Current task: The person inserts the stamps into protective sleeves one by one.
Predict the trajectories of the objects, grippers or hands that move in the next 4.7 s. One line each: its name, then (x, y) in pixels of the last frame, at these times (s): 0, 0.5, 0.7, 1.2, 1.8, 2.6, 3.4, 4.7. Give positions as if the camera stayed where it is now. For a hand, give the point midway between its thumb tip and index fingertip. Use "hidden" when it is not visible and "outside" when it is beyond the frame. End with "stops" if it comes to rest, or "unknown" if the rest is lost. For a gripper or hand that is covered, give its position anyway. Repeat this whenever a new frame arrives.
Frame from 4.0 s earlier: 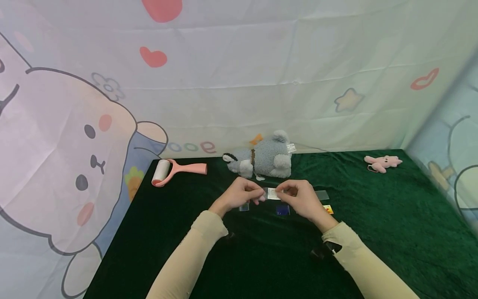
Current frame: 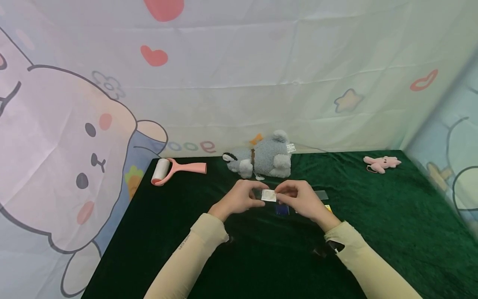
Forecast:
white stamp: (269, 195) (269, 196) (270, 196) (269, 196) (268, 196) (269, 198) (267, 197) (261, 201)

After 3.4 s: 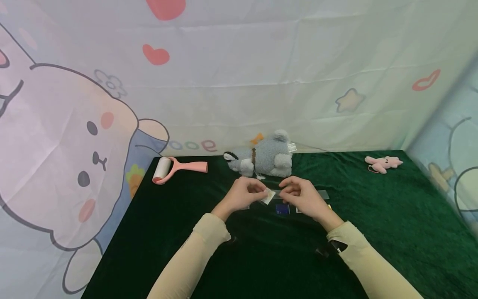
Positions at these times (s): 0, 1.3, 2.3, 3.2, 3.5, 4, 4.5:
right hand: (276, 187) (277, 189) (279, 188) (279, 195) (278, 199) stops

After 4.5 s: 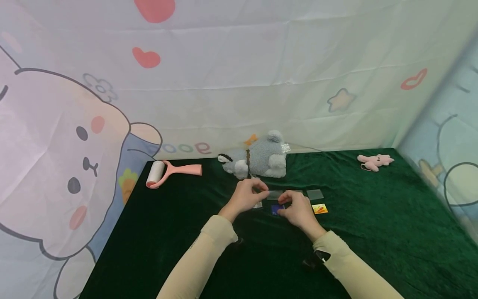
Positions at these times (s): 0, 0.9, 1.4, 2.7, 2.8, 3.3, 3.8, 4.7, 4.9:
dark blue stamp: (276, 210) (277, 211) (284, 205) (288, 197) (288, 197) (287, 196) (288, 194) stops
clear protective sleeve: (275, 195) (275, 195) (275, 195) (275, 195) (276, 195) (273, 194) (275, 195) (274, 183) (274, 190)
right hand: (274, 202) (275, 202) (280, 198) (286, 189) (286, 190) (286, 190) (288, 188) stops

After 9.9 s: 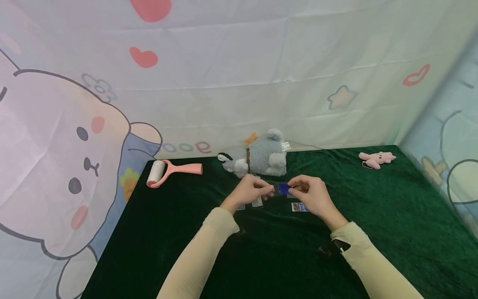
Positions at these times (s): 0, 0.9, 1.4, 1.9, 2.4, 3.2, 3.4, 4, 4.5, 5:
left hand: (269, 187) (270, 185) (272, 183) (274, 188) (277, 189) (277, 190) (278, 190) (279, 189) (275, 190) (273, 185)

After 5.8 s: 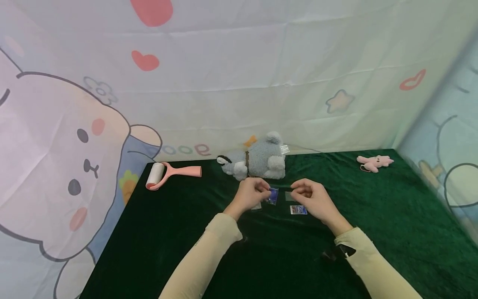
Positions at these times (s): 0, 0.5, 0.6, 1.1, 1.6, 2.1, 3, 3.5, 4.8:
left hand: (267, 189) (267, 191) (267, 191) (266, 195) (266, 195) (272, 188) (277, 189) stops
right hand: (287, 188) (286, 188) (285, 186) (286, 187) (286, 188) (290, 191) (293, 200) (295, 199) (294, 203)

